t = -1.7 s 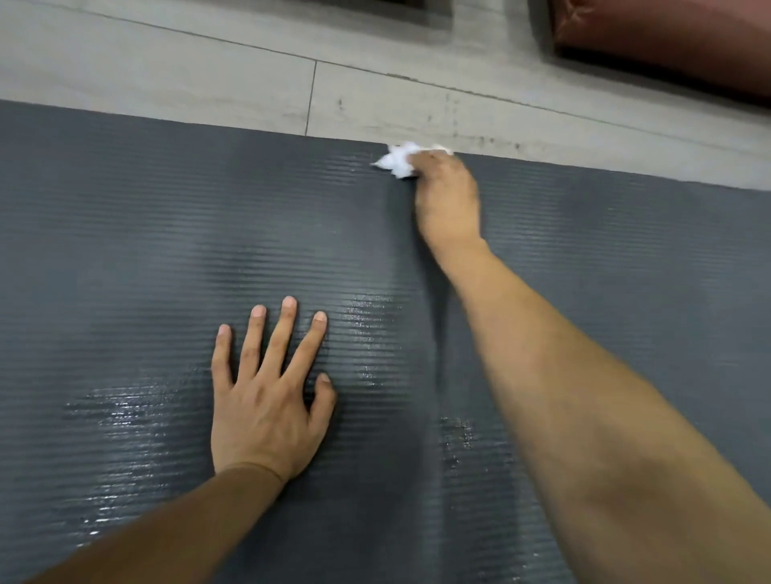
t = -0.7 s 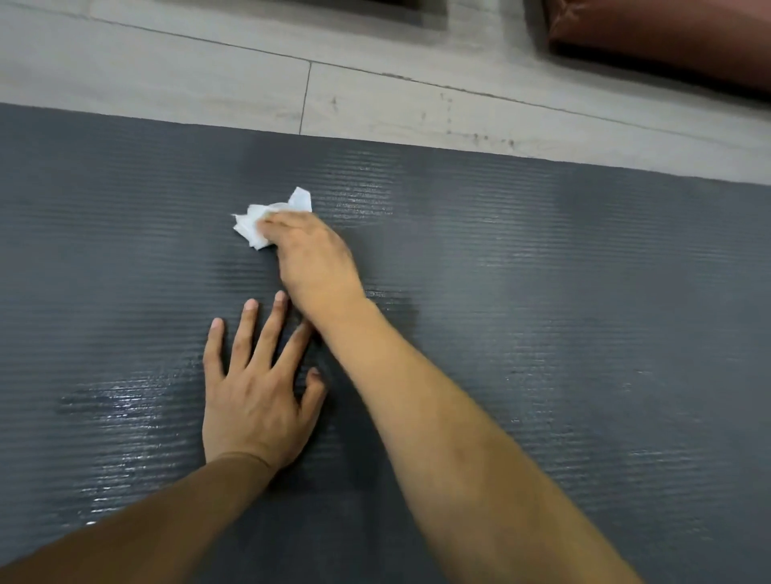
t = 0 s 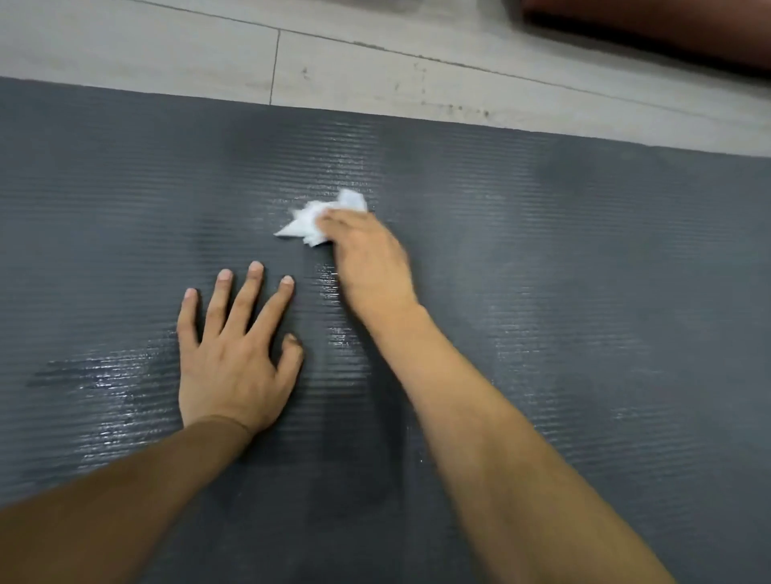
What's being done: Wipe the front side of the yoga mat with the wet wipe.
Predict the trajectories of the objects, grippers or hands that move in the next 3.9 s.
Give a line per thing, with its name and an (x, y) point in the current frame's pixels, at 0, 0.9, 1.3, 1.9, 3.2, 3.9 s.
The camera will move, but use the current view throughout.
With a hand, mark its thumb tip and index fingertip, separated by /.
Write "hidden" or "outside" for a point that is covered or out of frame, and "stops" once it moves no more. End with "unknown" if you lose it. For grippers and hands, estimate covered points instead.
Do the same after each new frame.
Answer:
white wet wipe: (318, 218) (415, 223) (410, 263) (383, 298) (221, 377) (192, 457)
left hand: (286, 335)/(277, 283) (279, 506)/(262, 436) (276, 504)/(258, 436) (278, 502)/(259, 433) (278, 504)/(251, 442) outside
right hand: (341, 239)/(322, 227) (418, 247)/(403, 236) (428, 293)/(415, 273) (406, 324)/(392, 304) (245, 387)/(223, 379) (216, 489)/(204, 476)

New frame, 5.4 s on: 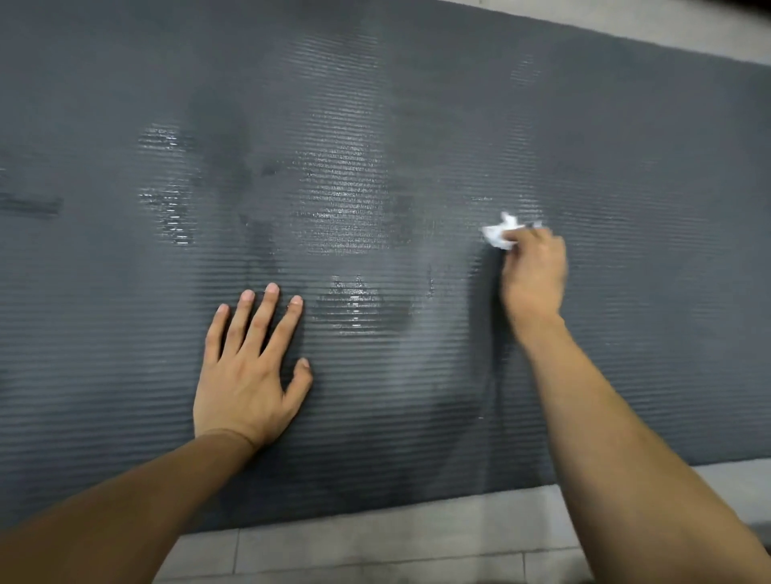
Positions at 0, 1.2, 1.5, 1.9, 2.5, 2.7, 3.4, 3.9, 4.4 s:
white wet wipe: (505, 231) (285, 311) (515, 288) (534, 294) (484, 320) (452, 333) (281, 440) (453, 417) (572, 437)
left hand: (298, 357)/(288, 298) (276, 457)/(262, 374) (280, 450)/(266, 368) stops
right hand: (515, 251)/(501, 236) (310, 328)/(301, 323) (529, 312)/(524, 296) (553, 314)/(541, 301) (503, 341)/(491, 328) (467, 368)/(462, 345) (305, 446)/(296, 432) (464, 452)/(442, 411) (583, 475)/(576, 448)

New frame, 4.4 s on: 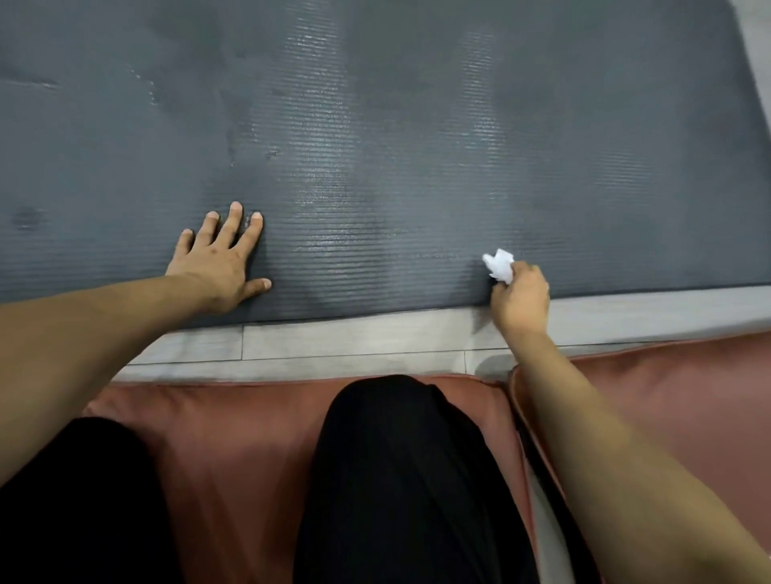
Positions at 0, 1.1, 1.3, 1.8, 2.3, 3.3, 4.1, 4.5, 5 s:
white wet wipe: (500, 265) (287, 265) (380, 154) (251, 89) (221, 13) outside outside outside outside
left hand: (274, 279)/(256, 213) (274, 278)/(257, 210) (239, 254)/(237, 221) (149, 150)/(145, 121) (110, 30)/(107, 10) outside outside stops
right hand: (507, 289)/(504, 275) (306, 262)/(297, 256) (391, 179)/(385, 158) (264, 84)/(255, 82) (242, 22)/(227, 19) outside outside outside outside

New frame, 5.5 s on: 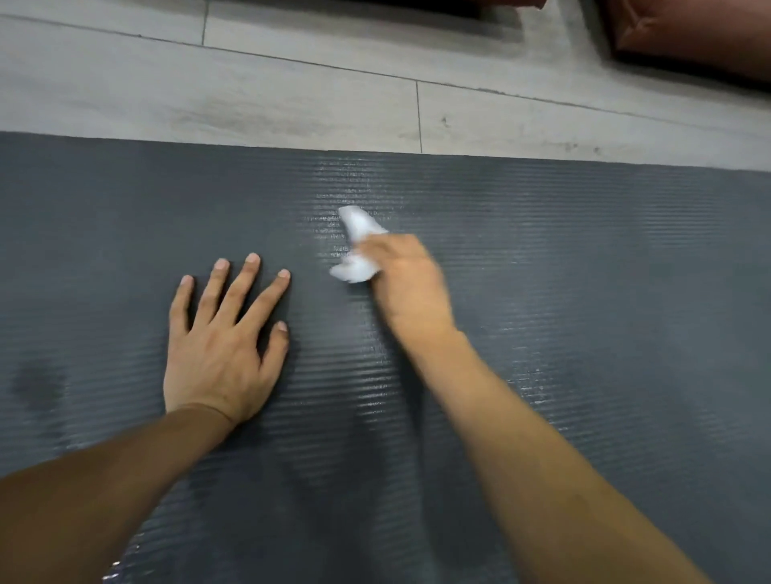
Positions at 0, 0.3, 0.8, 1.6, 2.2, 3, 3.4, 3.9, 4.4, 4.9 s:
white wet wipe: (359, 244) (514, 241) (510, 238) (531, 270) (468, 301) (466, 337) (498, 359) (474, 376) (566, 395) (486, 453)
left hand: (278, 322)/(275, 274) (278, 321)/(277, 275) (313, 526)/(290, 452) (314, 526)/(291, 451) (313, 525)/(288, 452) (312, 521)/(286, 452) (314, 519)/(290, 452) outside outside outside
right hand: (390, 266)/(366, 249) (518, 268)/(511, 242) (517, 252)/(509, 248) (537, 288)/(537, 278) (484, 319)/(474, 304) (482, 370)/(468, 346) (520, 390)/(505, 367) (484, 413)/(479, 389) (589, 432)/(572, 401) (516, 492)/(495, 455)

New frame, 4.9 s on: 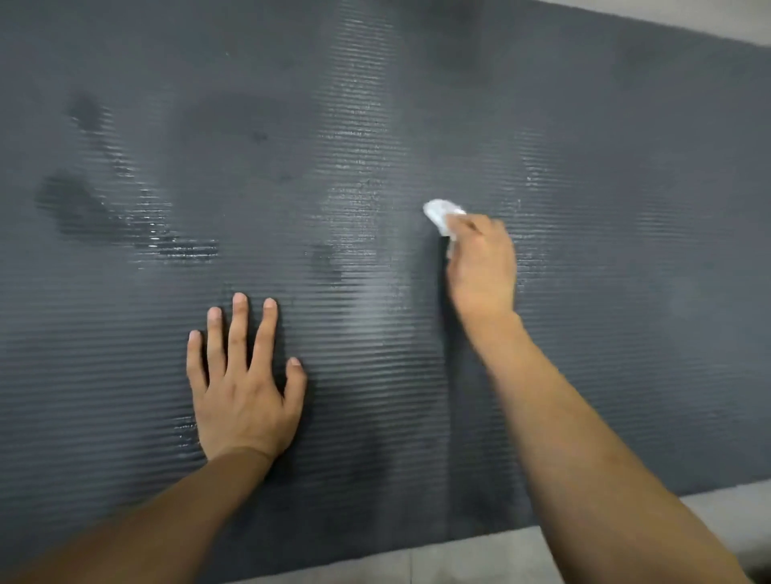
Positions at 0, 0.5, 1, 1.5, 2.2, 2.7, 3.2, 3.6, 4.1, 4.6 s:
white wet wipe: (443, 218) (328, 244) (282, 285) (319, 309) (330, 350) (291, 401) (367, 393) (562, 405) (523, 407) (417, 346)
left hand: (287, 360)/(259, 305) (287, 358)/(258, 304) (284, 358)/(259, 306) (288, 371)/(266, 309) (290, 519)/(289, 428) (292, 519)/(293, 424) (291, 521)/(295, 421) (292, 521)/(296, 420) (292, 522)/(296, 421) (291, 520)/(299, 430)
right hand: (465, 248)/(451, 223) (364, 265)/(350, 251) (307, 308)/(292, 296) (346, 342)/(334, 323) (365, 380)/(354, 363) (315, 433)/(308, 412) (382, 435)/(375, 408) (577, 443)/(567, 422) (536, 433)/(528, 415) (447, 372)/(433, 354)

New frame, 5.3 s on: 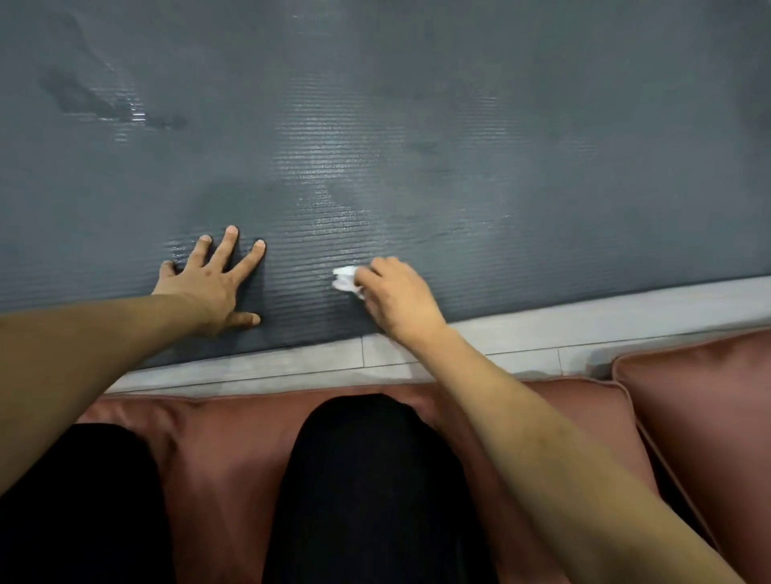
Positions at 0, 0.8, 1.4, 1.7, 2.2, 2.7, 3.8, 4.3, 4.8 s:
white wet wipe: (349, 281) (513, 283) (529, 257) (323, 242) (419, 285) (449, 256) (202, 30) outside outside
left hand: (265, 317)/(261, 239) (268, 320)/(263, 242) (267, 319)/(262, 241) (265, 319)/(260, 241) (266, 318)/(262, 242) (267, 315)/(260, 239) (109, 95)/(105, 72) outside outside
right hand: (373, 290)/(367, 283) (513, 302)/(520, 288) (533, 280)/(534, 270) (346, 263)/(340, 255) (422, 304)/(427, 284) (449, 273)/(449, 265) (215, 22)/(213, 21) outside outside

